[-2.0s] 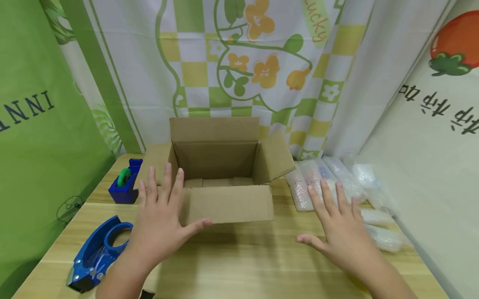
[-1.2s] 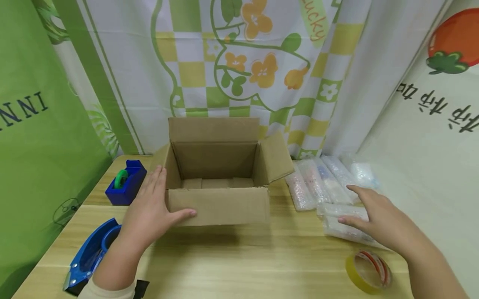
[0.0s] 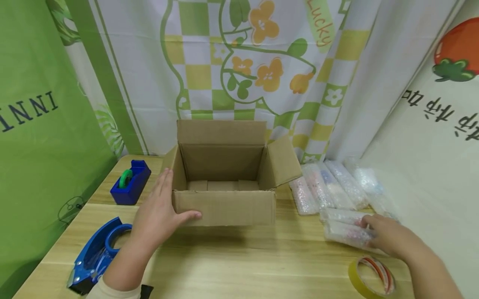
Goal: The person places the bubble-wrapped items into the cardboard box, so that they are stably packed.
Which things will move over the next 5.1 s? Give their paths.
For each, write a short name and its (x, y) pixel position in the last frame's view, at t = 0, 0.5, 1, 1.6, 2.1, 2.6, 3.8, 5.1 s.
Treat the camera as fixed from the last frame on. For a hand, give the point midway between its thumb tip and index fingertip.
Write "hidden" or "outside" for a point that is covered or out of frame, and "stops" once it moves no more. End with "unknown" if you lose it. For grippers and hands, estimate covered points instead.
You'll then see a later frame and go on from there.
short bubble-wrapped item with pink print: (350, 218) (342, 196) (316, 151) (267, 128) (230, 127) (221, 147) (219, 187) (219, 187)
right hand: (363, 236) (357, 196) (334, 155) (287, 131) (251, 130) (238, 148) (238, 155) (346, 146)

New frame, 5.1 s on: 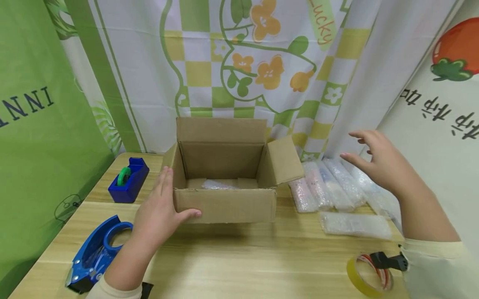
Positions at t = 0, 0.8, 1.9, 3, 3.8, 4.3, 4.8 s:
flat whitish bubble-wrapped item: (355, 224) (355, 224) (356, 216) (330, 145) (274, 131) (241, 137) (226, 154)
right hand: (346, 145) (360, 212) (367, 216) (344, 154) (291, 138) (258, 142) (242, 155)

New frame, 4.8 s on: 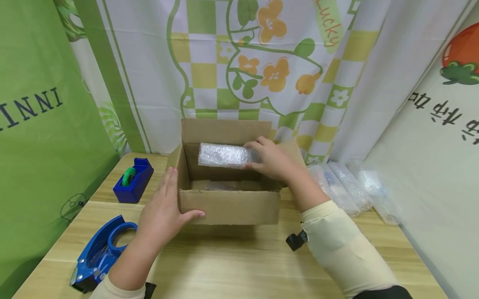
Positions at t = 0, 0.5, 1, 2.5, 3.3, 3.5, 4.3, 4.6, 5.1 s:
flat whitish bubble-wrapped item: (231, 156) (236, 179) stops
long pink bubble-wrapped item: (307, 198) (307, 198) (307, 198) (307, 198) (310, 198) (314, 193) (322, 147) (318, 131) (284, 122)
right hand: (247, 157) (246, 160) (261, 144) (310, 188) (312, 192) (314, 186) (330, 150) (325, 136) (297, 128)

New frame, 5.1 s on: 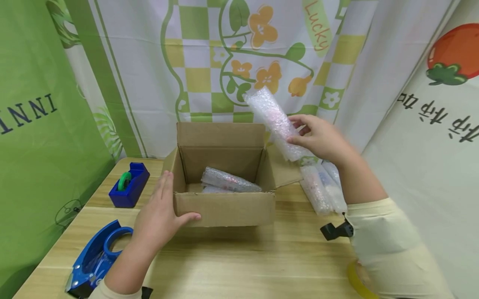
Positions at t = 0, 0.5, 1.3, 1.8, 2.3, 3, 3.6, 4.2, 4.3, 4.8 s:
long pink bubble-wrapped item: (275, 124) (240, 150) (228, 188) (243, 189) stops
wide pink bubble-wrapped item: (317, 190) (317, 190) (317, 190) (317, 190) (317, 190) (317, 190) (313, 192) (315, 189) (316, 186) (314, 160)
right hand: (289, 130) (256, 154) (245, 178) (264, 144) (313, 135) (317, 182) (315, 191) (317, 185) (317, 183) (322, 162)

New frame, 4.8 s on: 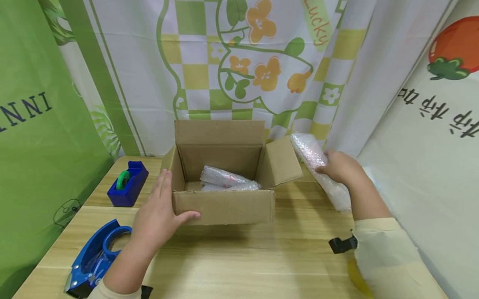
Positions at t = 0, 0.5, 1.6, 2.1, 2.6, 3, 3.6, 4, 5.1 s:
wide pink bubble-wrapped item: (314, 158) (302, 130) (228, 150) (218, 175) (218, 182) stops
blue and white bubble-wrapped tube: (335, 191) (335, 191) (335, 191) (335, 191) (335, 191) (335, 191) (335, 191) (335, 191) (329, 172)
right hand: (321, 159) (315, 139) (249, 152) (238, 174) (252, 151) (302, 125) (331, 157) (335, 178) (335, 171)

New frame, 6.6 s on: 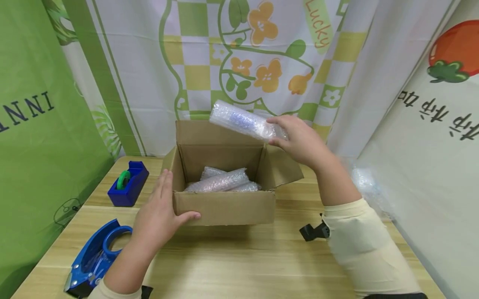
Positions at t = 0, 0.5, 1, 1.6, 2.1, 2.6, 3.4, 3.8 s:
blue and white bubble-wrapped tube: (248, 123) (224, 147) (220, 163) (224, 167) stops
right hand: (270, 132) (246, 149) (240, 160) (259, 142) (313, 125) (343, 152) unknown

